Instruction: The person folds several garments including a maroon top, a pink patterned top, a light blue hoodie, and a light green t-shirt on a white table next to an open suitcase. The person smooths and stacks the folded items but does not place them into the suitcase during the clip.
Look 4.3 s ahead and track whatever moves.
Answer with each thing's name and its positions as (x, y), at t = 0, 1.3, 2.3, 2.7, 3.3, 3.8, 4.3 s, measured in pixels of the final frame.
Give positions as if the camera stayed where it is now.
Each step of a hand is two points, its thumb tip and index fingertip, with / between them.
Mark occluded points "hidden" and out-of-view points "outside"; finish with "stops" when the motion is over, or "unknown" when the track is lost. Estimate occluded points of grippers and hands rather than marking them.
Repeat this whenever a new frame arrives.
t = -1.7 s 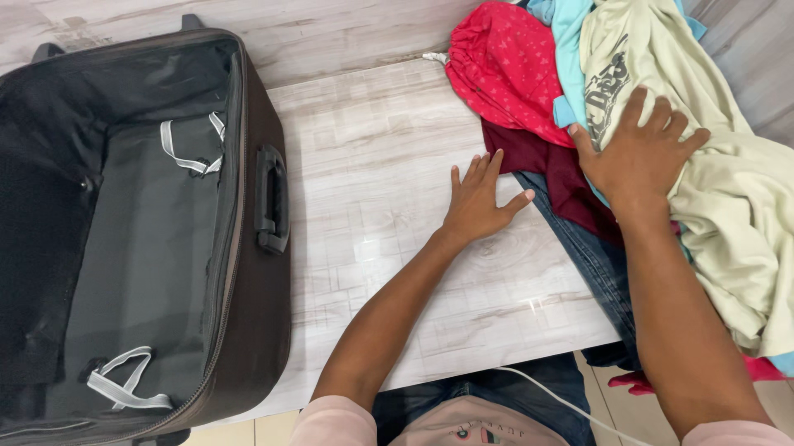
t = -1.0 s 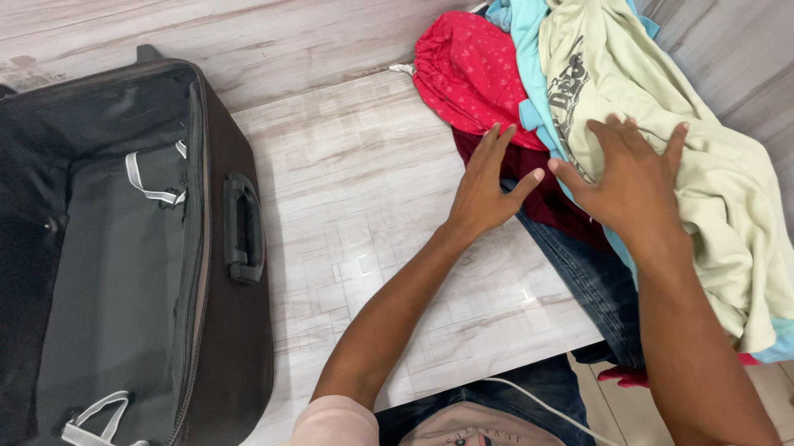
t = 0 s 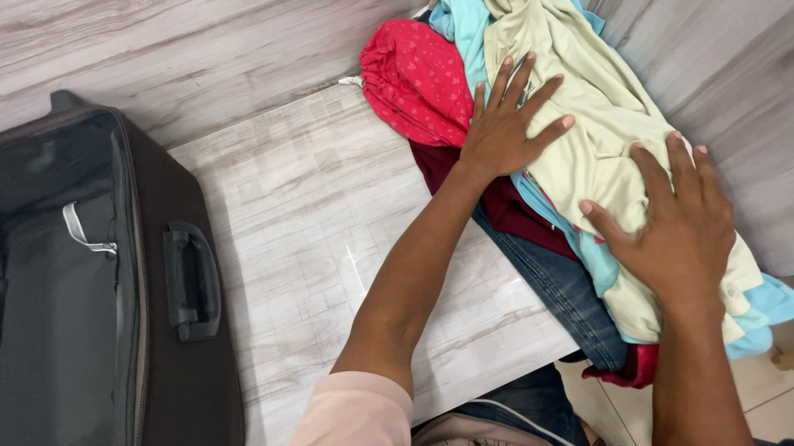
light green t-shirt: (608, 155) (612, 159) (509, 197) (504, 217) (561, 252) (505, 248) (442, 224)
left hand: (570, 125)/(558, 75) (566, 81)/(537, 7) (545, 56)/(468, 49) (470, 62)/(470, 41) (392, 25)/(403, 34) (346, 58)/(318, 46) (376, 183)/(343, 139)
right hand: (581, 207)/(638, 159) (619, 248)/(665, 213) (585, 304)/(533, 264) (570, 351)/(550, 268) (670, 372)/(672, 303) (608, 361)/(598, 279) (503, 348)/(511, 291)

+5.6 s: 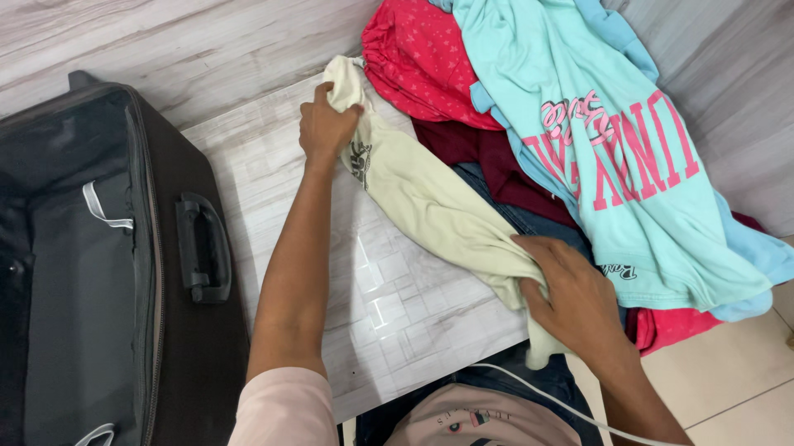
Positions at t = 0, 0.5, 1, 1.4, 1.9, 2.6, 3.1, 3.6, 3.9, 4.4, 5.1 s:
light green t-shirt: (434, 208) (472, 189) (631, 117) (613, 92) (622, 127) stops
left hand: (363, 109)/(326, 84) (384, 60)/(363, 37) unknown
right hand: (519, 283)/(517, 235) (552, 290)/(557, 230) (682, 222)/(733, 189) (593, 212)/(647, 143) (604, 200)/(658, 150) (611, 262)/(693, 220) (586, 264)/(675, 214) (533, 237)/(542, 206) (516, 235)/(520, 194) (451, 158)/(440, 119) (450, 158)/(449, 124)

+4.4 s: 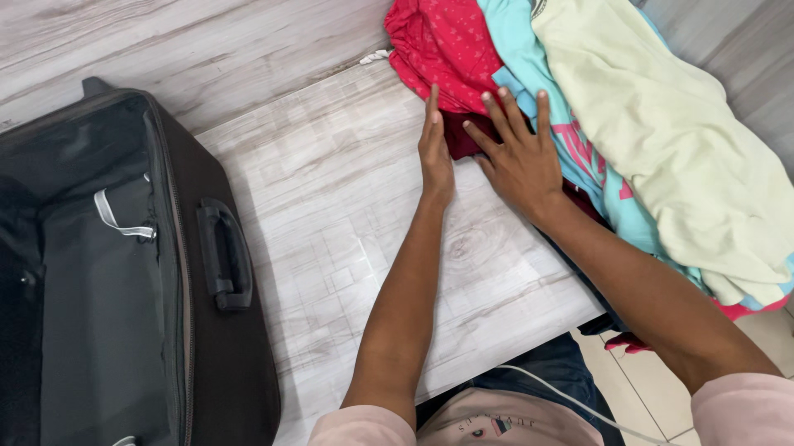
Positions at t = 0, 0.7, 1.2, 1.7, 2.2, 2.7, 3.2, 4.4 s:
left hand: (433, 112)/(432, 86) (467, 124)/(447, 94) (481, 139)/(441, 97) (498, 158)/(459, 105) (497, 162)/(458, 106) (488, 138)/(436, 96) (507, 134)/(459, 93) (538, 163)/(522, 106)
right hand: (477, 160)/(466, 122) (475, 160)/(475, 126) (471, 131)/(479, 72) (511, 117)/(539, 27) (503, 128)/(540, 37) (499, 131)/(529, 37) (494, 137)/(515, 49) (524, 106)/(544, 45)

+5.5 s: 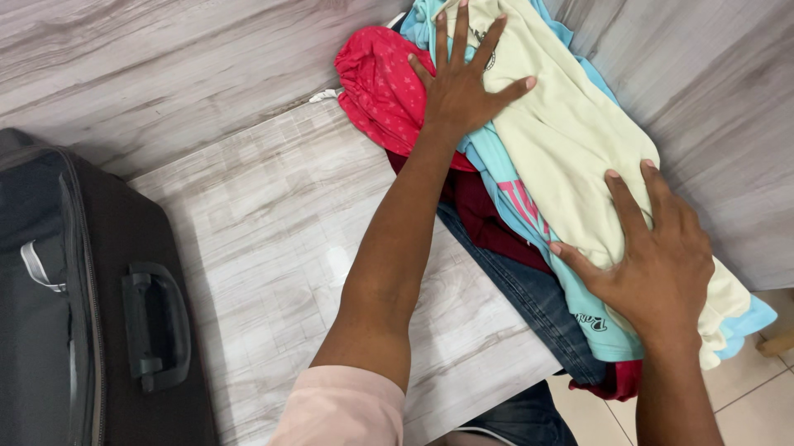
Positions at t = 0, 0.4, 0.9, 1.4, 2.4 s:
light green t-shirt: (577, 155) (579, 172) (525, 210) (551, 227) hidden
left hand: (533, 87)/(501, 17) (503, 60)/(465, 17) (516, 70)/(454, 45) (446, 62)/(448, 38) unknown
right hand: (557, 244)/(618, 178) (613, 257)/(643, 225) (578, 317)/(545, 281) (598, 297)/(640, 279) (689, 298)/(747, 278)

